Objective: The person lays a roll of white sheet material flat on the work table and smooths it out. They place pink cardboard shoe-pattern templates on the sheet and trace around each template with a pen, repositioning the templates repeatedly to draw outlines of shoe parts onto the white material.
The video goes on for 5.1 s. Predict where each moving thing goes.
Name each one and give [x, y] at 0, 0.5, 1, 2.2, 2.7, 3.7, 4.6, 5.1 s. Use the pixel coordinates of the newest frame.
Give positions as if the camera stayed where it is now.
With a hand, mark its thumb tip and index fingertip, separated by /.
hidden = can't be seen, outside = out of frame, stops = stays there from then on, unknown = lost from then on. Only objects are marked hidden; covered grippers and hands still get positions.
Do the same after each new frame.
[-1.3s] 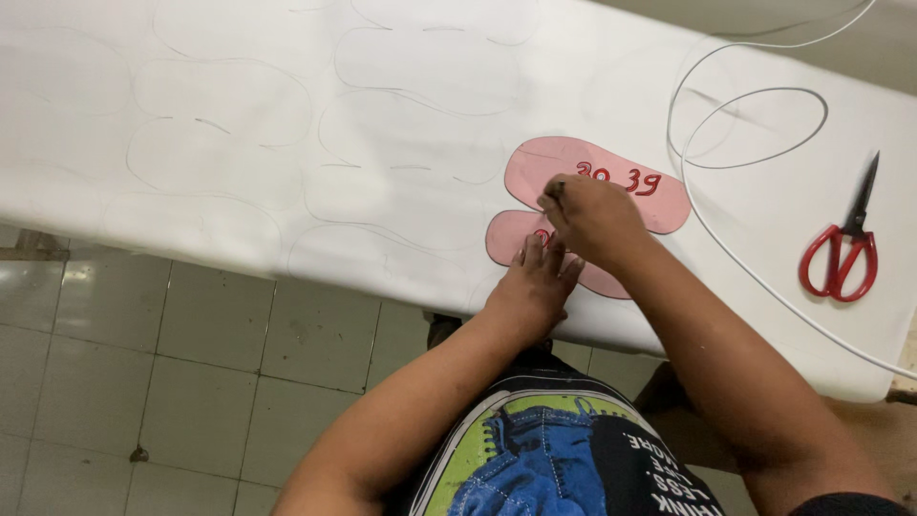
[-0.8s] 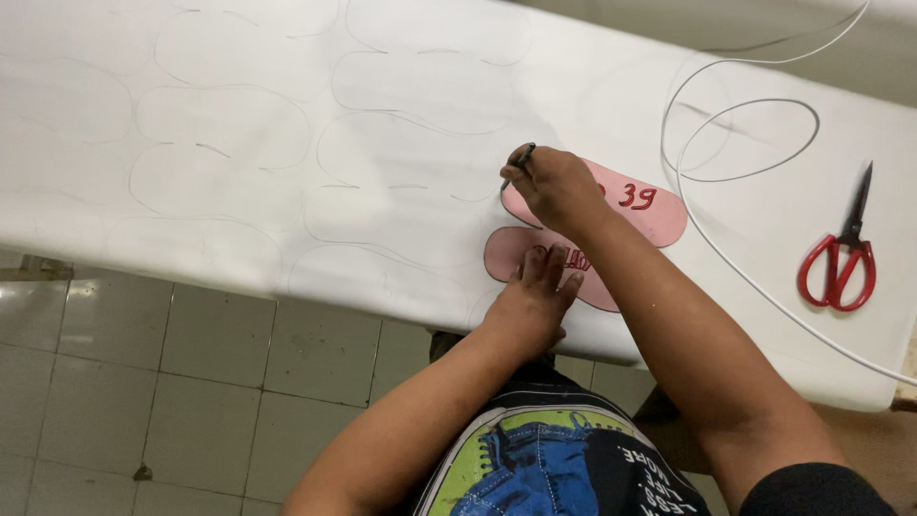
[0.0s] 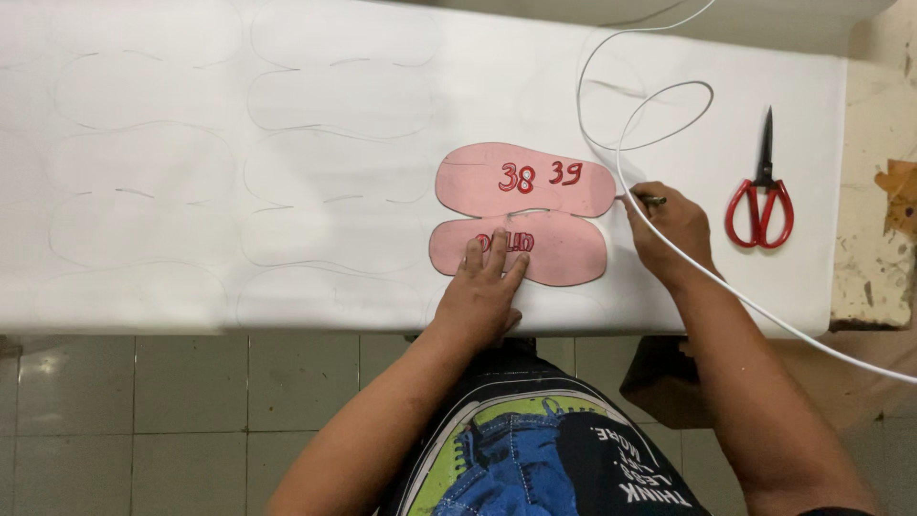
pink cardboard double-sole template: [523, 212] [523, 212] [523, 212] [523, 212] [523, 212] [538, 90] [529, 93] [528, 97]
black pen: [642, 198] [605, 219] [569, 290] [577, 198] [635, 250] [636, 139] [627, 140] [625, 140]
left hand: [513, 318]/[524, 254] [512, 315]/[526, 253] [515, 228]/[508, 244] [491, 268]/[499, 255] [482, 290]/[502, 265] [445, 162]/[433, 145] [439, 164]/[429, 149] [439, 167]/[429, 153]
right hand: [625, 201]/[629, 198] [593, 224]/[598, 218] [552, 293]/[556, 286] [559, 196]/[568, 201] [625, 261]/[630, 258] [607, 149]/[610, 148] [599, 149]/[607, 143] [601, 148]/[608, 141]

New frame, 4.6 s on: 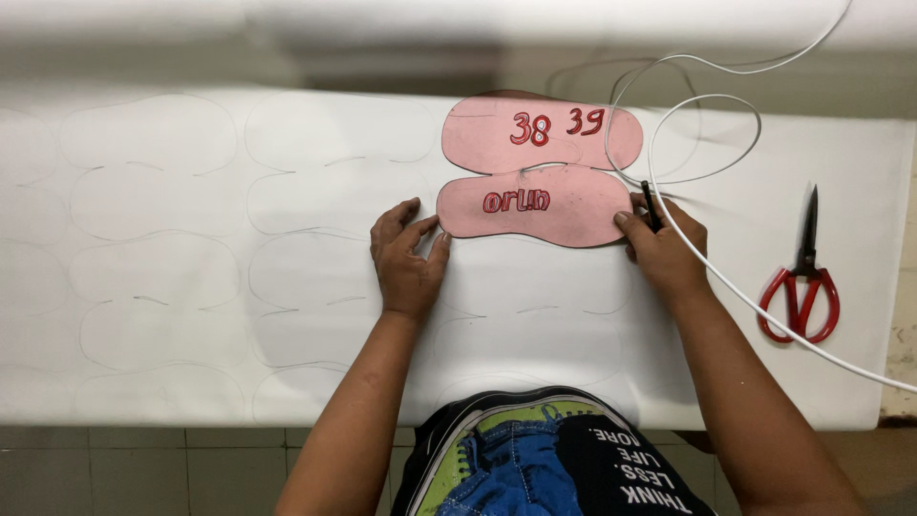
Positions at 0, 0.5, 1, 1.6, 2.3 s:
black pen: [651, 205] [649, 206] [622, 213] [546, 229] [513, 170]
left hand: [447, 238]/[437, 221] [447, 240]/[437, 225] [512, 255]/[522, 232] [573, 292]/[571, 258] [570, 284]/[570, 262]
right hand: [619, 216]/[629, 204] [621, 216]/[630, 203] [615, 225]/[626, 205] [529, 249]/[528, 236] [492, 182]/[506, 179]

